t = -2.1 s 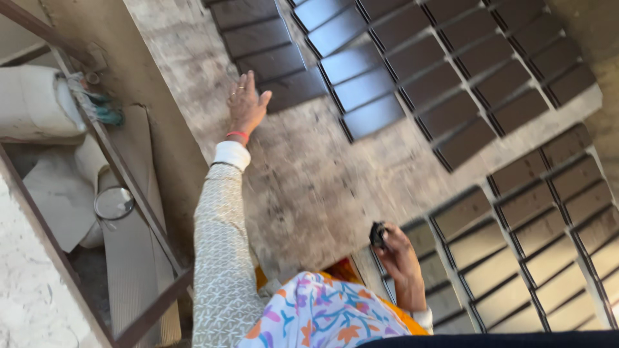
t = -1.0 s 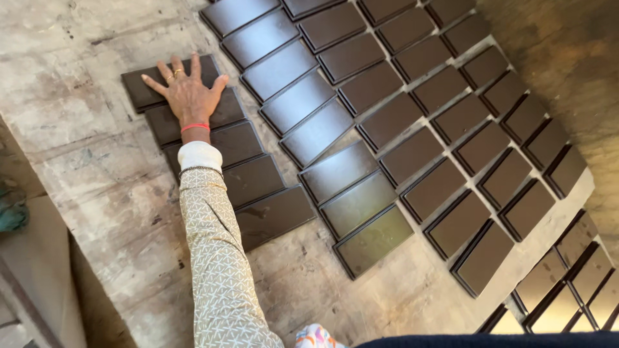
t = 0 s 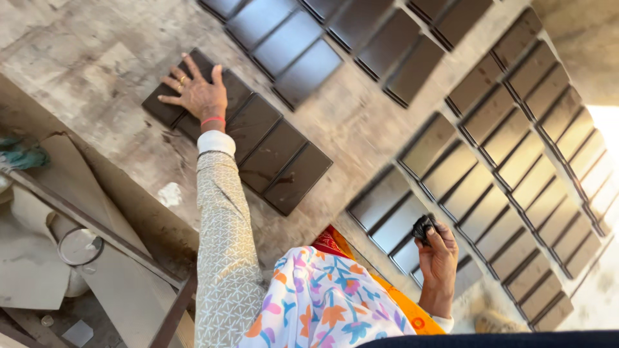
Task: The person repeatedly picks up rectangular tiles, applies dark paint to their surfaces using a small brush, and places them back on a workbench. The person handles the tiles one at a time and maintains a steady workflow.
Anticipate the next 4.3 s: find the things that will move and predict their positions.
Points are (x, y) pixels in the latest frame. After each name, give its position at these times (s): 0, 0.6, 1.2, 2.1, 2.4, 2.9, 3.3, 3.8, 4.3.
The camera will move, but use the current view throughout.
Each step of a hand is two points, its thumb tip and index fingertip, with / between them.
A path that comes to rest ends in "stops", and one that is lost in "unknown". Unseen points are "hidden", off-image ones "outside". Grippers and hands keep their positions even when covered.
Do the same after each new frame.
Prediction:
small black paint applicator pad: (424, 228) (442, 266) (425, 243) outside (485, 326) (469, 296) (502, 322) (477, 308) (482, 324)
rectangular brown tile: (180, 88) (196, 99) (172, 110) (290, 184) (399, 260) (432, 294) (442, 298) (455, 296) (456, 290)
rectangular brown tile: (298, 179) (321, 191) stops
rectangular brown tile: (271, 155) (290, 176) stops
rectangular brown tile: (247, 130) (259, 161) (259, 161) (259, 161) (259, 161) hidden hidden hidden hidden
rectangular brown tile: (219, 104) (230, 125) (230, 125) hidden hidden hidden hidden hidden hidden
left hand: (219, 61)/(181, 48) (208, 109)/(175, 85) (196, 127)/(156, 100) (263, 200)/(301, 184) (392, 254)/(406, 249) (430, 277)/(442, 290) (440, 282)/(451, 293) (453, 279)/(463, 292) (451, 275)/(463, 287)
right hand: (433, 231)/(436, 224) (448, 269)/(453, 263) (432, 245)/(437, 239) outside (481, 326)/(490, 320) (466, 300)/(470, 293) (501, 328)/(509, 323) (477, 312)/(481, 307) (482, 328)/(488, 322)

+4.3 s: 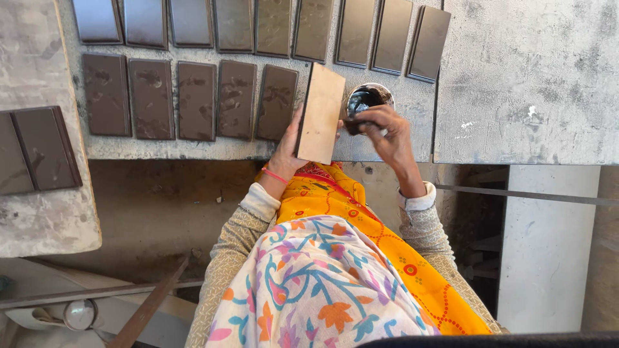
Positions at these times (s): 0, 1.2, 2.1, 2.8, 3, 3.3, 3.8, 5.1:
small black paint applicator pad: (356, 124) (362, 81) (351, 87) (310, 152) (333, 99) (329, 123) (356, 93) (332, 99)
rectangular brown tile: (321, 114) (339, 127) (327, 126) (322, 107) (326, 117) (324, 116) (329, 121) (317, 102)
left hand: (300, 105)/(329, 105) (322, 117)/(352, 122) (308, 117)/(338, 118) (302, 107)/(324, 108) (307, 111)/(327, 111) (303, 111)/(325, 111) (307, 115)/(327, 113) (297, 102)/(312, 94)
right hand: (362, 128)/(358, 117) (364, 80)/(365, 69) (356, 89)/(354, 77) (320, 157)/(312, 150) (344, 104)/(338, 97) (336, 126)/(331, 120) (361, 97)/(355, 89) (330, 103)/(329, 93)

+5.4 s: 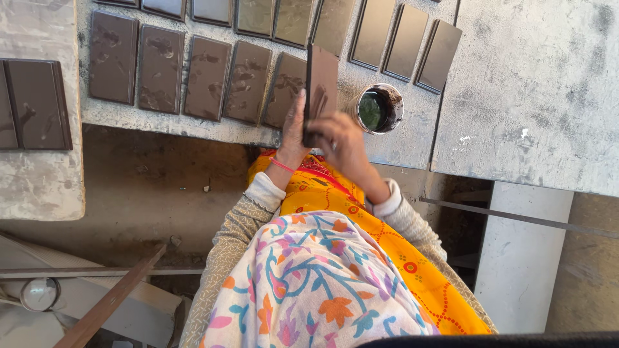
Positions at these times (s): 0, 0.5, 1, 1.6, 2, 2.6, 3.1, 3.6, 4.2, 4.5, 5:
small black paint applicator pad: (313, 131) (330, 149) (338, 135) (329, 124) (372, 75) (356, 90) (395, 140) (382, 146) (396, 155) (420, 156) (435, 149)
open can of dark paint: (378, 108) (378, 108) (378, 108) (378, 108) (378, 108) (378, 108) (378, 108) (378, 108) (391, 119) (415, 121) (419, 126)
rectangular brown tile: (321, 95) (322, 99) (328, 110) (327, 124) (323, 131) (326, 130) (315, 110) (316, 107) (319, 102) (322, 98) (325, 100)
left hand: (301, 93)/(317, 90) (299, 94)/(320, 91) (302, 104)/(325, 103) (308, 115)/(323, 106) (306, 123)/(319, 116) (311, 123)/(323, 116) (290, 100)/(317, 100) (299, 100)/(318, 99) (336, 117)/(332, 91) (340, 113)/(330, 81) (192, 98)/(158, 79)
right hand: (321, 139)/(313, 126) (336, 158)/(330, 152) (341, 140)/(338, 130) (333, 129)/(326, 120) (370, 75)/(369, 64) (358, 88)/(356, 80) (400, 128)/(396, 129) (382, 124)/(379, 138) (396, 139)/(393, 145) (421, 138)/(418, 143) (434, 124)/(426, 129)

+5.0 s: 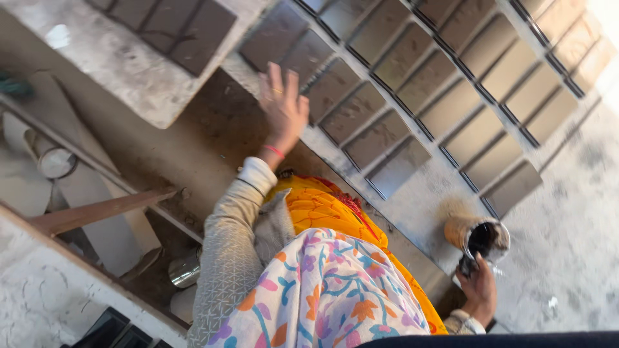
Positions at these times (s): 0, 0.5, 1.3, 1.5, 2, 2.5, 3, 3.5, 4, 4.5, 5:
small black paint applicator pad: (468, 266) (455, 271) (424, 255) (444, 266) (468, 237) (480, 242) (475, 247) (476, 247) (492, 236) (460, 244) (408, 232)
open can of dark paint: (479, 238) (496, 247) stops
rectangular brown tile: (203, 37) (214, 37) (217, 55) (222, 73) (389, 188) (418, 209) (434, 222) (392, 214) (408, 224) (433, 227) (421, 225)
left hand: (306, 101)/(296, 74) (236, 59)/(209, 24) (227, 61)/(206, 32) (202, 71)/(225, 65) (374, 160)/(394, 177) (399, 182)/(419, 194) (418, 191)/(435, 207) (380, 186)/(399, 201) (395, 194)/(414, 211) (417, 199)/(438, 218) (406, 201)/(421, 222)
right hand: (480, 245)/(470, 244) (474, 252)/(451, 248) (431, 261)/(435, 249) (449, 272)/(457, 266) (465, 237)/(473, 231) (477, 246)/(485, 239) (472, 252)/(481, 247) (474, 251)/(485, 249) (478, 244)/(487, 237) (469, 251)/(475, 242) (409, 235)/(416, 226)

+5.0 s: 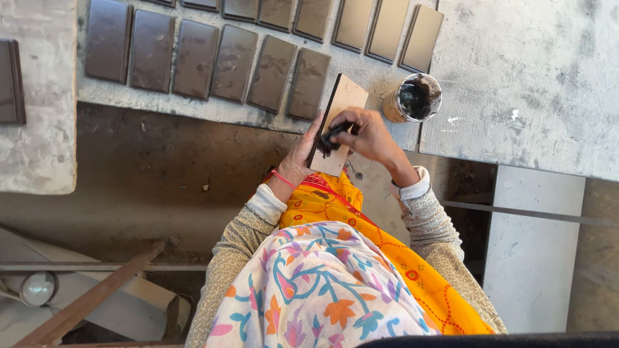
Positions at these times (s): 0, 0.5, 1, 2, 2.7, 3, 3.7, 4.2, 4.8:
small black paint applicator pad: (332, 138) (343, 82) (340, 86) (312, 128) (342, 108) (335, 133) (321, 154) (327, 147) (328, 144)
rectangular brown tile: (338, 125) (324, 135) (319, 131) (319, 114) (330, 121) (326, 115) (317, 97) (317, 95) (314, 100)
left hand: (319, 114)/(346, 123) (311, 119)/(341, 124) (305, 117)/(336, 118) (301, 108)/(323, 109) (310, 112)/(336, 114) (303, 109)/(328, 110) (294, 92)/(319, 92) (300, 92)/(314, 88) (294, 97)/(309, 96)
right hand: (334, 140)/(334, 128) (347, 80)/(349, 70) (345, 86)/(348, 77) (318, 126)/(311, 115) (348, 119)/(342, 109) (342, 134)/(335, 127) (327, 162)/(323, 154) (325, 148)/(322, 139) (330, 147)/(326, 137)

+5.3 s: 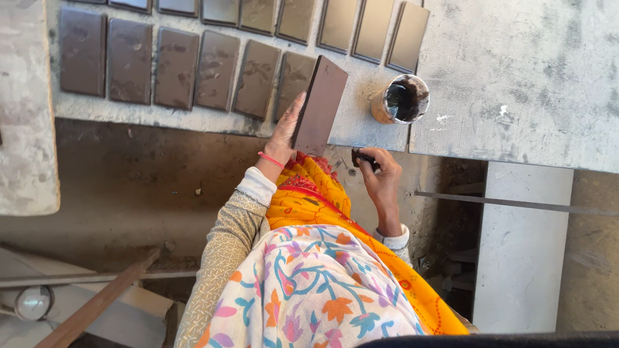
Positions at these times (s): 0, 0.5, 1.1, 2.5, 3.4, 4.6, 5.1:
small black paint applicator pad: (363, 159) (383, 150) (387, 116) (273, 69) (314, 60) (335, 40) (317, 46)
rectangular brown tile: (320, 105) (330, 96) (328, 102) (328, 102) (328, 102) (328, 102) hidden
rectangular brown tile: hidden hidden hidden outside (189, 27) (328, 45) (317, 70)
left hand: (300, 96)/(312, 92) (336, 103)/(327, 85) (305, 108)/(296, 91) (101, 108)/(33, 87) (241, 100)/(278, 75) (291, 92)/(322, 91) (293, 92)/(318, 91)
right hand: (361, 159)/(362, 151) (382, 150)/(384, 142) (386, 118)/(387, 110) (271, 70)/(272, 59) (313, 58)/(312, 47) (329, 48)/(330, 31) (320, 63)/(315, 47)

